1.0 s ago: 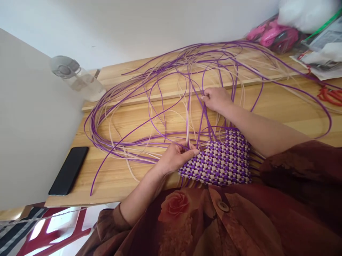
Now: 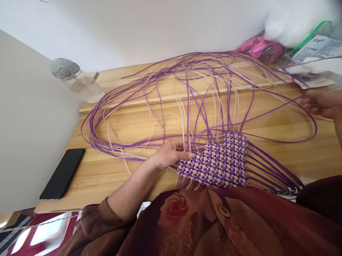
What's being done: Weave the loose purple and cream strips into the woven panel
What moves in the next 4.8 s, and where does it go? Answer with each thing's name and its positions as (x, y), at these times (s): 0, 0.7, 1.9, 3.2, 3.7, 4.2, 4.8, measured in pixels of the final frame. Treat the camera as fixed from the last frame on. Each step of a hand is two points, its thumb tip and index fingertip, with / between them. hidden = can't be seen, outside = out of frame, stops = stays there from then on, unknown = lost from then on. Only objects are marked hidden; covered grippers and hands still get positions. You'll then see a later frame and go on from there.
purple and cream woven panel: (216, 163) (212, 166) (210, 168) (211, 166) (212, 166) (212, 166) (211, 162)
long purple strip: (214, 125) (247, 121) stops
long cream strip: (184, 124) (187, 138) (193, 136) (210, 176) (210, 175) (211, 180) (201, 176)
long purple strip: hidden (184, 125) (184, 125) (184, 125) (188, 129) (195, 151) (197, 149)

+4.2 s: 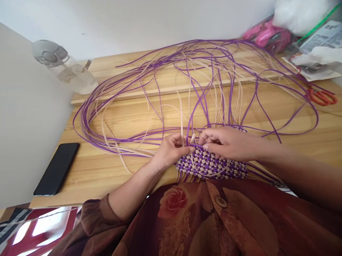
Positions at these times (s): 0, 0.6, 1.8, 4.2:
long cream strip: (213, 175) (202, 171) (192, 141) (192, 138)
right hand: (206, 148)/(204, 150) (201, 149)/(209, 155) (207, 169)/(209, 169) (221, 141)/(223, 145)

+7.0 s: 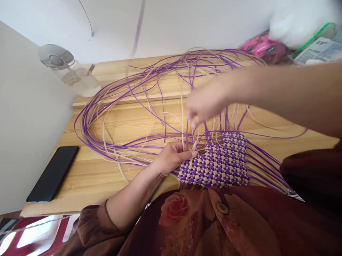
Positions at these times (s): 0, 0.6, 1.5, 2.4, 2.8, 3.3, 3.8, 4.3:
long cream strip: hidden hidden (192, 146) (199, 170) (197, 166) (198, 166) (203, 174) (204, 117)
long purple strip: hidden (195, 141) (167, 122) (178, 131) (178, 128) (178, 127) stops
left hand: (199, 154)/(196, 157) (197, 157)/(195, 147) (194, 153)/(192, 155) (193, 153)/(187, 159) (197, 154)/(192, 157) (197, 152)/(190, 159) (197, 152)/(194, 156) (197, 153)/(193, 157)

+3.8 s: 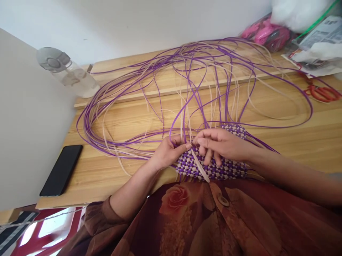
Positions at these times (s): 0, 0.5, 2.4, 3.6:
long cream strip: (200, 166) (202, 112) hidden hidden
left hand: (193, 146)/(191, 150) (194, 147)/(190, 151) (193, 156)/(189, 149) (193, 154)/(194, 149)
right hand: (193, 145)/(196, 149) (206, 88)/(205, 93) (210, 166)/(190, 163) (214, 142)/(211, 152)

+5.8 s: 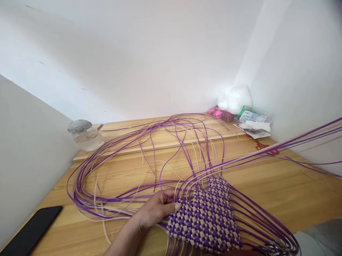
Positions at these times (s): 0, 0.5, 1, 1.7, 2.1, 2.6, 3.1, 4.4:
purple and cream woven panel: (204, 217) (201, 209) (200, 198) (203, 208) (205, 205) (208, 210) (208, 206) (205, 199)
bundle of loose purple and cream strips: (99, 155) (99, 155) (99, 155) (99, 155) (99, 155) (99, 158) (102, 153) (109, 147)
left hand: (182, 207)/(188, 204) (182, 207)/(186, 207) (181, 204)/(185, 203) (172, 201)/(180, 195) (147, 189)/(142, 168) (97, 172)/(98, 168) (58, 124)/(66, 126) (113, 151)/(110, 143)

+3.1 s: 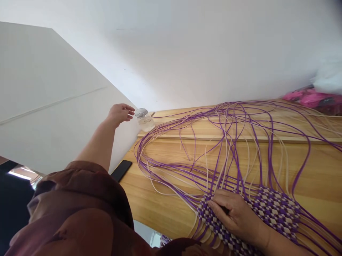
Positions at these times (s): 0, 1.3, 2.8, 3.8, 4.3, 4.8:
purple and cream woven panel: (250, 219) (247, 211) (240, 212) (247, 213) (245, 208) (241, 215)
bundle of loose purple and cream strips: (152, 134) (157, 131) (161, 129) stops
left hand: (130, 111)/(134, 113) (160, 135)/(158, 128) (195, 191)/(200, 196) (210, 195)/(208, 199) (216, 194)/(208, 194) (214, 199)/(209, 195)
right hand: (211, 203)/(222, 214) (211, 203)/(220, 214) (225, 202)/(226, 217) (217, 244)/(232, 247) (209, 240)/(219, 241) (214, 199)/(227, 218)

